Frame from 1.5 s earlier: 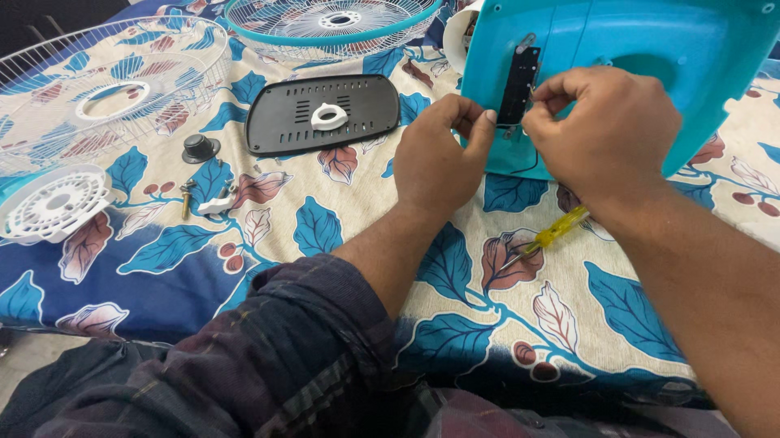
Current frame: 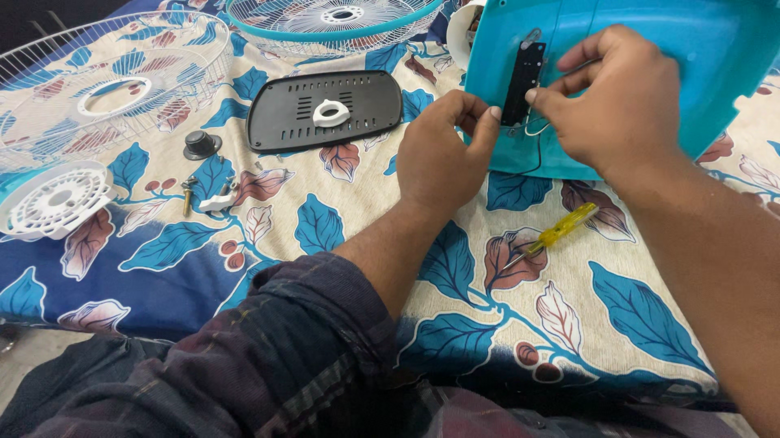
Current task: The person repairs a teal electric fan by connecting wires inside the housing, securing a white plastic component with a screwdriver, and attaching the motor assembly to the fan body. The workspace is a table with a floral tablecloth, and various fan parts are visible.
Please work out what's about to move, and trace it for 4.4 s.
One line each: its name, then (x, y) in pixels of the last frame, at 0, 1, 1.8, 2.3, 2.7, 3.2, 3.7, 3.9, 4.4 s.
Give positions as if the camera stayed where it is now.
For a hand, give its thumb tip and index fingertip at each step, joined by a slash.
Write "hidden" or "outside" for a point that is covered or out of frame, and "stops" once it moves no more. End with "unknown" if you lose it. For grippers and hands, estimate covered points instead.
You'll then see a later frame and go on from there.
right hand: (532, 97)/(569, 69) (531, 104)/(548, 95) (546, 101)/(555, 99) (533, 100)/(542, 91) (530, 96)/(537, 92) (532, 101)/(537, 92) (531, 101)/(538, 89) (529, 100)/(540, 90) (556, 101)/(587, 79)

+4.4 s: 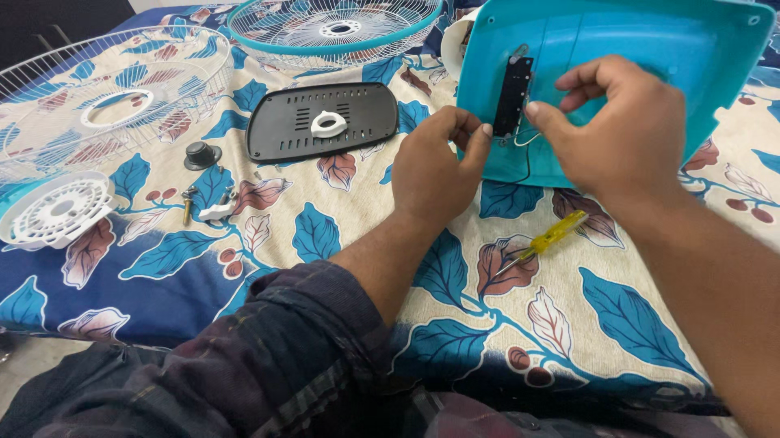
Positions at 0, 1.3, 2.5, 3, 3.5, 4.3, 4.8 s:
white cable with yellow and white wire ends: (530, 139) (543, 124) (536, 116) (539, 118) (538, 115) (540, 121) (540, 124)
left hand: (486, 129)/(476, 135) (527, 93)/(509, 123) (522, 89)/(511, 113) (525, 89)/(514, 118) (531, 89)/(519, 113) (525, 94)/(515, 106) (525, 100)/(512, 110)
right hand: (535, 111)/(565, 90) (535, 151)/(539, 111) (532, 166)/(541, 99) stops

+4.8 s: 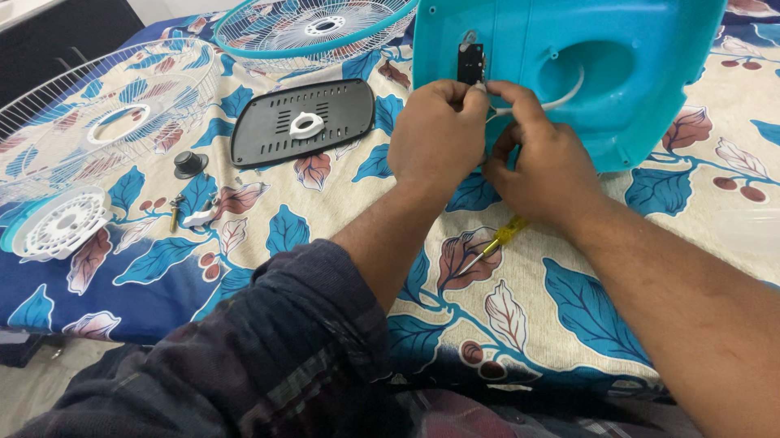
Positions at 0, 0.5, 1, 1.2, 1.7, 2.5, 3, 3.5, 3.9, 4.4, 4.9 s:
white round slotted motor cover: (65, 223) (65, 223) (65, 223) (65, 223) (65, 223) (65, 223) (65, 223) (65, 223) (65, 223) (65, 223) (130, 209)
small white plastic bracket: (200, 217) (200, 217) (200, 217) (200, 217) (200, 217) (200, 217) (200, 217) (200, 217) (200, 217) (200, 217) (216, 227)
left hand: (477, 90)/(471, 100) (486, 86)/(469, 94) (482, 102)/(453, 73) (472, 88)/(457, 70) (472, 88)/(458, 70) (480, 82)/(461, 77) (410, 63)/(413, 86) (277, 164)/(282, 173) (148, 201)/(133, 191) (75, 249)/(8, 214) (107, 258)/(104, 250)
right hand: (492, 161)/(493, 84) (499, 158)/(503, 85) (499, 160)/(494, 84) (499, 156)/(496, 84) (496, 160)/(495, 83) (488, 166)/(493, 84) (556, 117)/(586, 75) (380, 243)/(381, 209) (288, 269)/(270, 226) (184, 268)/(160, 206) (179, 265)/(192, 229)

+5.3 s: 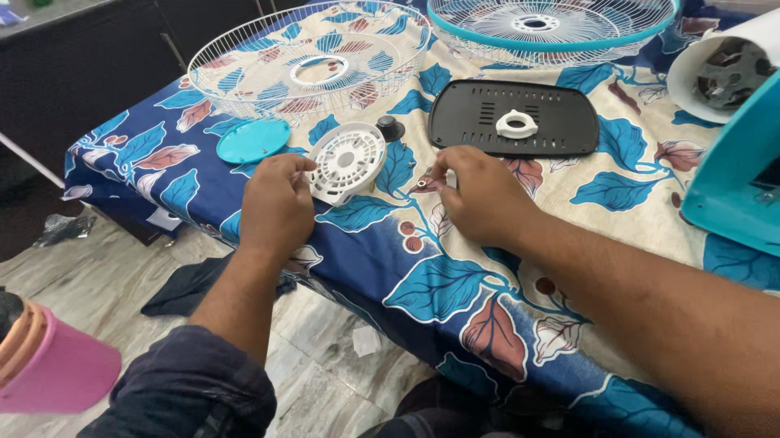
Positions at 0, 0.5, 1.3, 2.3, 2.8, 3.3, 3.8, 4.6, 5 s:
white cylindrical capacitor with leads: hidden hidden hidden hidden hidden hidden outside (626, 296) (623, 288)
left hand: (303, 176)/(310, 168) (322, 152)/(311, 144) (671, 171)/(647, 153) (670, 219)/(654, 205) (669, 224)/(651, 212) (683, 220)/(668, 203) (742, 237)/(717, 253) (655, 234)/(653, 247) (747, 215)/(705, 247)
right hand: (441, 188)/(439, 177) (512, 233)/(508, 182) outside outside outside outside (751, 319)/outside outside outside

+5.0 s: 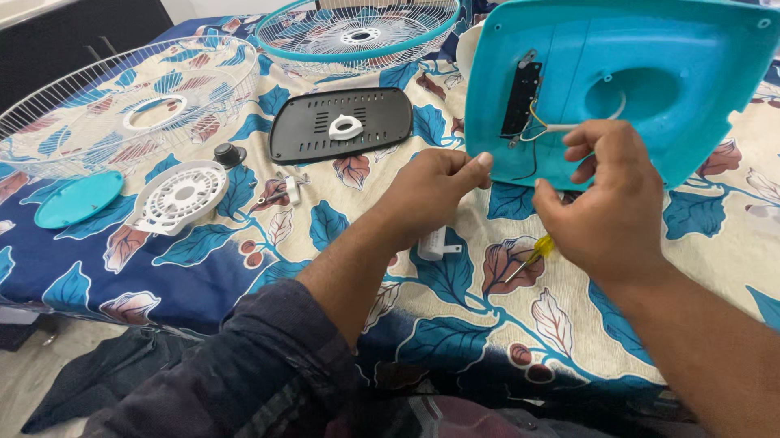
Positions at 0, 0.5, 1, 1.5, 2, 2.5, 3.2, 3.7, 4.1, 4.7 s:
white cylindrical capacitor with leads: (431, 243) (451, 249) (462, 247) (469, 247) (468, 246) (470, 243) stops
left hand: (487, 163)/(480, 194) (487, 158)/(497, 166) (505, 168)/(513, 169) (516, 172)/(522, 164) (514, 169)/(513, 177) (516, 166)/(513, 177) (519, 164)/(516, 170) (517, 164)/(517, 173) (515, 165)/(512, 174) (518, 167)/(513, 163)
right hand: (540, 186)/(569, 143) (519, 182)/(521, 169) (512, 175)/(522, 162) (516, 173)/(527, 165) (515, 180)/(518, 165) (529, 161)/(514, 140) (520, 160)/(529, 152) (527, 166)/(525, 140) (517, 164)/(520, 154) (525, 156)/(529, 152)

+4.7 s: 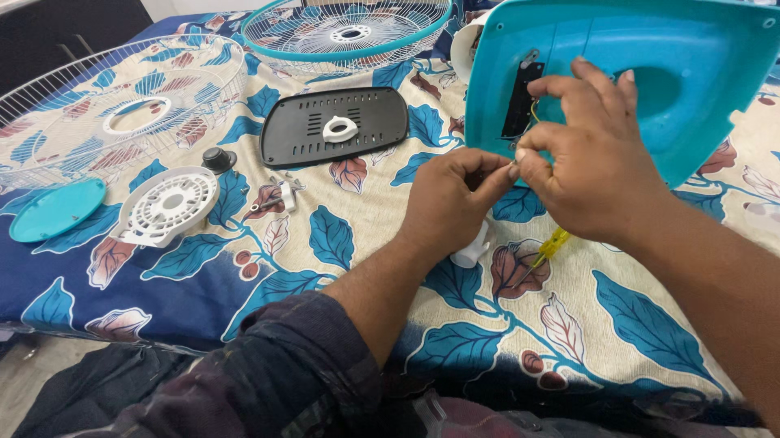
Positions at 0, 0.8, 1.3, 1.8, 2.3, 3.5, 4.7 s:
right hand: (523, 162)/(526, 156) (520, 171)/(527, 156) (545, 171)/(538, 152) (524, 173)/(532, 161) (537, 155)/(530, 170) (535, 176)/(528, 158) (523, 168)/(515, 153)

